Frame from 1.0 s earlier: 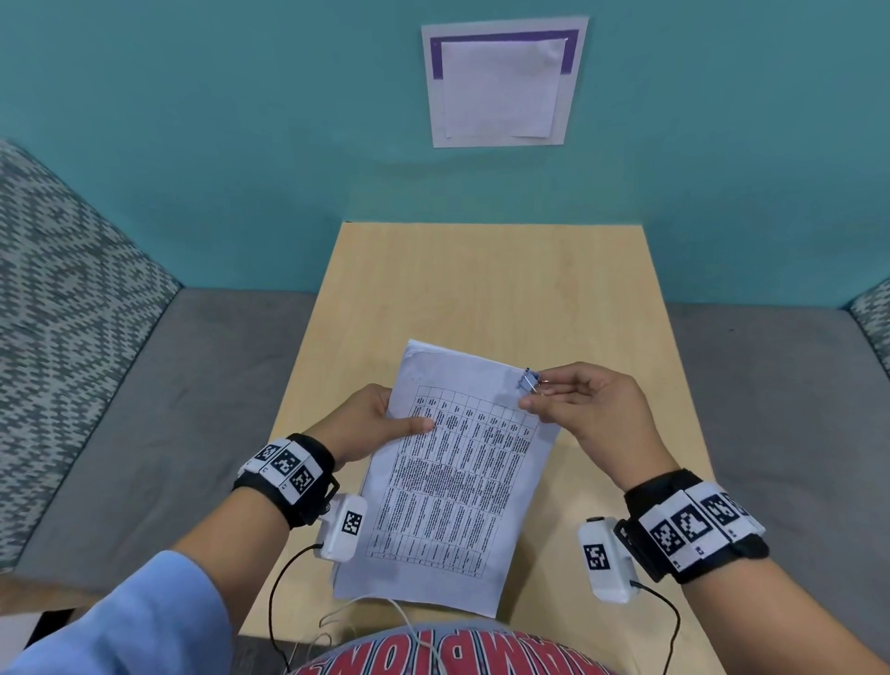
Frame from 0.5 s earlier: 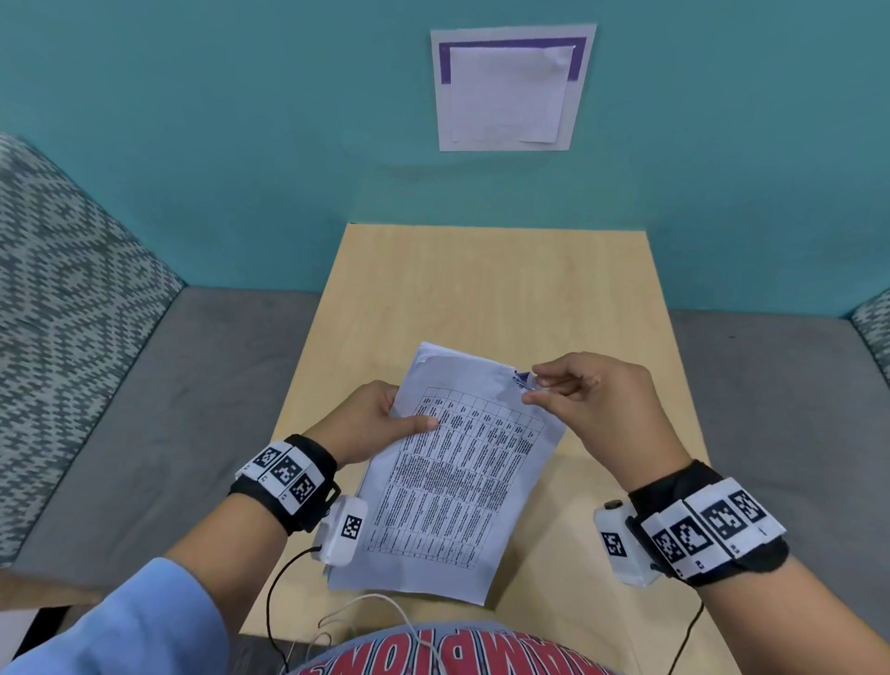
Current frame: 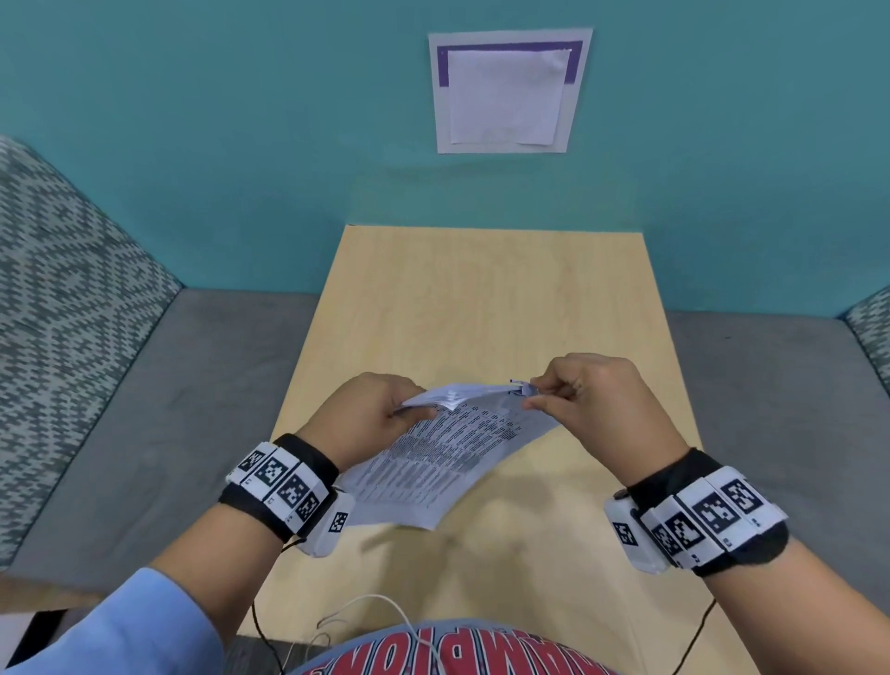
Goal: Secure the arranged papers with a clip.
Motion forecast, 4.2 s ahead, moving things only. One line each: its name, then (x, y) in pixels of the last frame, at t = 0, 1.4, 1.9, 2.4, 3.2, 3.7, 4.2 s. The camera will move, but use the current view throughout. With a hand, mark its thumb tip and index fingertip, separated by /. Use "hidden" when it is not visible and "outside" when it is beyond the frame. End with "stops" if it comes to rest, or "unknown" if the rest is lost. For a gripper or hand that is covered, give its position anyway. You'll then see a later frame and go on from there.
stack of printed papers: (438, 452) (466, 445) (495, 451) (485, 502) (490, 495) (483, 444) (495, 464)
small blue binder clip: (524, 390) (497, 378) (496, 405) (482, 440) (499, 420) (472, 356) (497, 360)
left hand: (433, 408)/(412, 424) (428, 428)/(431, 420) (500, 383)/(502, 384) (478, 417)/(482, 420) (509, 435)/(467, 446) (469, 382)/(469, 363) (448, 451)/(450, 444)
right hand: (526, 405)/(545, 405) (522, 389)/(525, 395) (512, 412)/(515, 415) (504, 438)/(509, 442) (513, 414)/(519, 422) (564, 445)/(560, 425) (549, 430)/(548, 425)

